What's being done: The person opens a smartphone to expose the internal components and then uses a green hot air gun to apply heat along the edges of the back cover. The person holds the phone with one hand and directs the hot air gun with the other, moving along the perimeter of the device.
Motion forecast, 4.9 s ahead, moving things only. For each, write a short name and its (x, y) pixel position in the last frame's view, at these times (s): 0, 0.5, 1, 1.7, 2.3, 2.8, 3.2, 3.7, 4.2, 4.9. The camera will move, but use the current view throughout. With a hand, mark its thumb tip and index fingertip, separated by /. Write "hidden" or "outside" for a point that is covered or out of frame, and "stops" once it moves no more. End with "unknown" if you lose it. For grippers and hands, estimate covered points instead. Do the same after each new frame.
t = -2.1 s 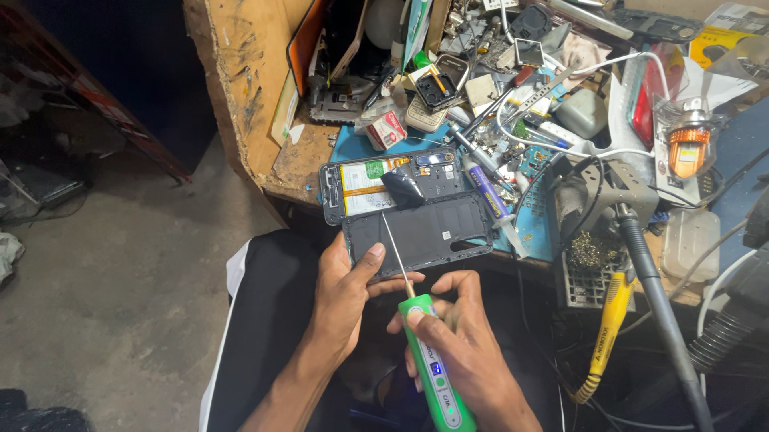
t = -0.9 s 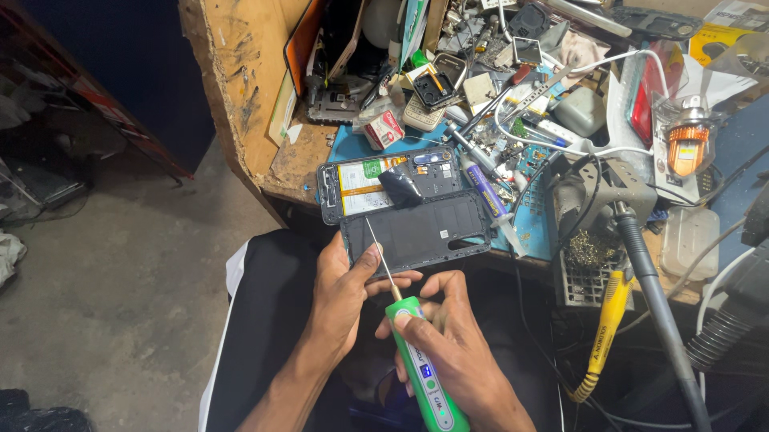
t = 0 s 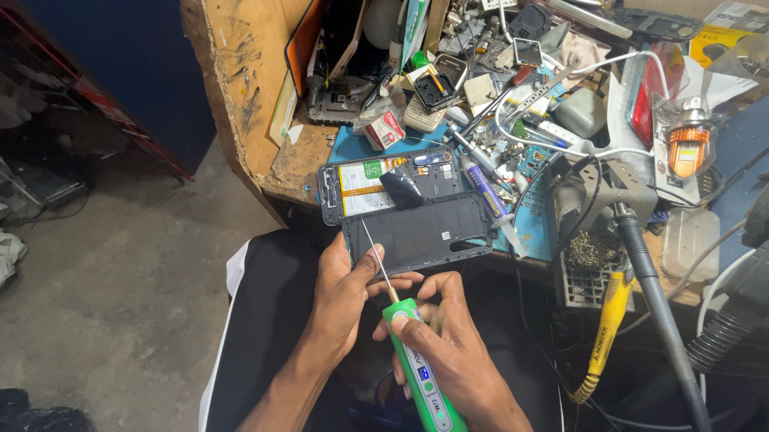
right hand: (399, 315)/(421, 298) (406, 314)/(427, 298) (408, 314)/(429, 297) (397, 313)/(417, 295) (390, 313)/(406, 291) (390, 313)/(397, 286) (390, 313)/(404, 293) (394, 315)/(406, 294) stops

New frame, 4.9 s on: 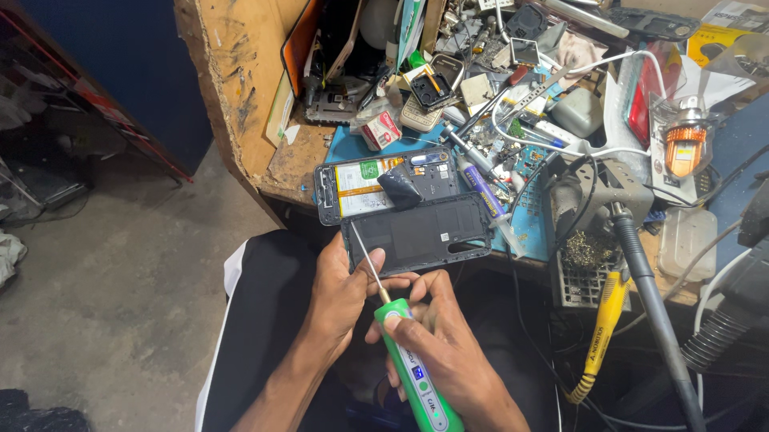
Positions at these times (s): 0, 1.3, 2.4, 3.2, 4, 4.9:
green handheld tool with thin metal tip: (416, 366) (455, 358) (450, 359) (461, 357) (452, 360) (476, 354)
right hand: (392, 313)/(408, 297) (443, 306)/(464, 297) (435, 310)/(457, 296) (447, 305)/(469, 294) (435, 309)/(459, 295) (461, 301)/(484, 293)

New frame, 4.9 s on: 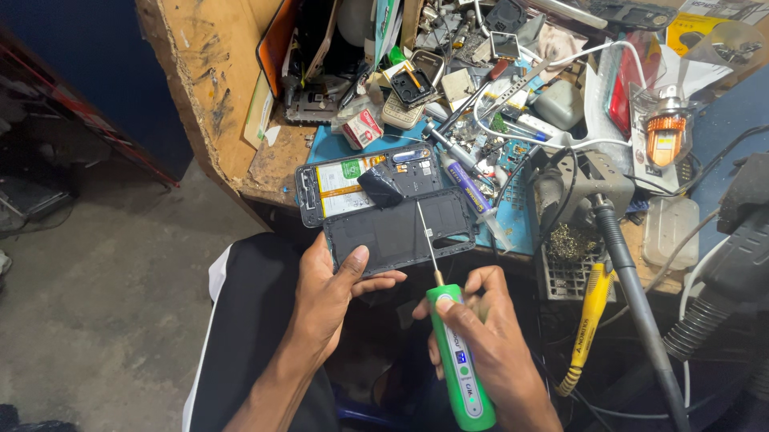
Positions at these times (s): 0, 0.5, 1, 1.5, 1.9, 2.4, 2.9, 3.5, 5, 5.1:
right hand: (444, 301)/(468, 291) (451, 298)/(475, 289) (458, 293)/(480, 287) (459, 292)/(482, 286) (455, 292)/(478, 287) (451, 294)/(473, 288) stops

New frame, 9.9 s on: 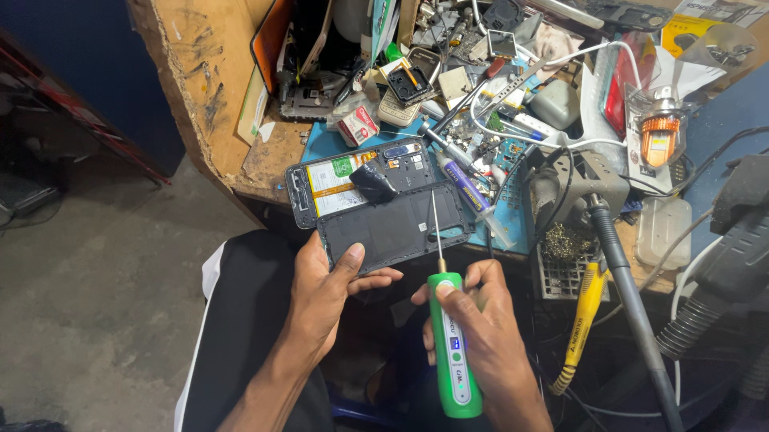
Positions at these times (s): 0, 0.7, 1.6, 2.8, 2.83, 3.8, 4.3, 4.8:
green handheld tool with thin metal tip: (454, 341) (456, 341) (454, 365) (480, 278) (481, 279) (481, 245) (535, 236) (544, 241)
left hand: (361, 240)/(366, 224) (359, 238)/(368, 224) (348, 243)/(341, 229) (355, 241)/(359, 234) (355, 240)/(359, 235) (358, 235)/(360, 231) (359, 235)/(358, 232) (361, 234)/(358, 224)
right hand: (444, 284)/(467, 283) (445, 283)/(469, 284) (455, 325)/(440, 302) (471, 306)/(507, 266) (475, 305)/(511, 264) (481, 268)/(475, 208) (532, 252)/(515, 205) (466, 231)/(528, 208)

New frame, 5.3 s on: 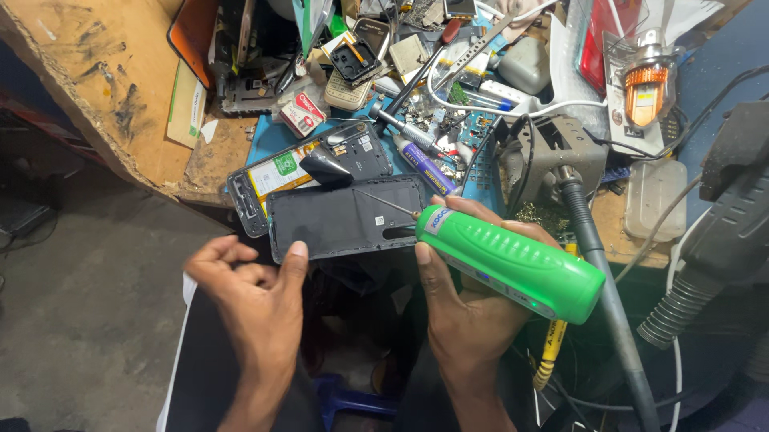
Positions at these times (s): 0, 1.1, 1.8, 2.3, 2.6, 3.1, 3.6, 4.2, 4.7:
green handheld tool with thin metal tip: (505, 260) (537, 261) (528, 281) (498, 294) (497, 288) (503, 285) (509, 284) (500, 281) (493, 284)
left hand: (302, 248)/(236, 238) (378, 259)/(367, 167) (382, 254)/(363, 169) (381, 256)/(360, 169) (365, 255)/(335, 169) (354, 262)/(313, 183) (350, 266)/(317, 186) stops
right hand: (420, 245)/(501, 221) (446, 239)/(536, 219) (444, 244)/(526, 226) (421, 251)/(479, 232) (422, 246)/(481, 228) (425, 244)/(490, 229) (431, 250)/(493, 223) (417, 243)/(479, 225) (414, 248)/(473, 227)

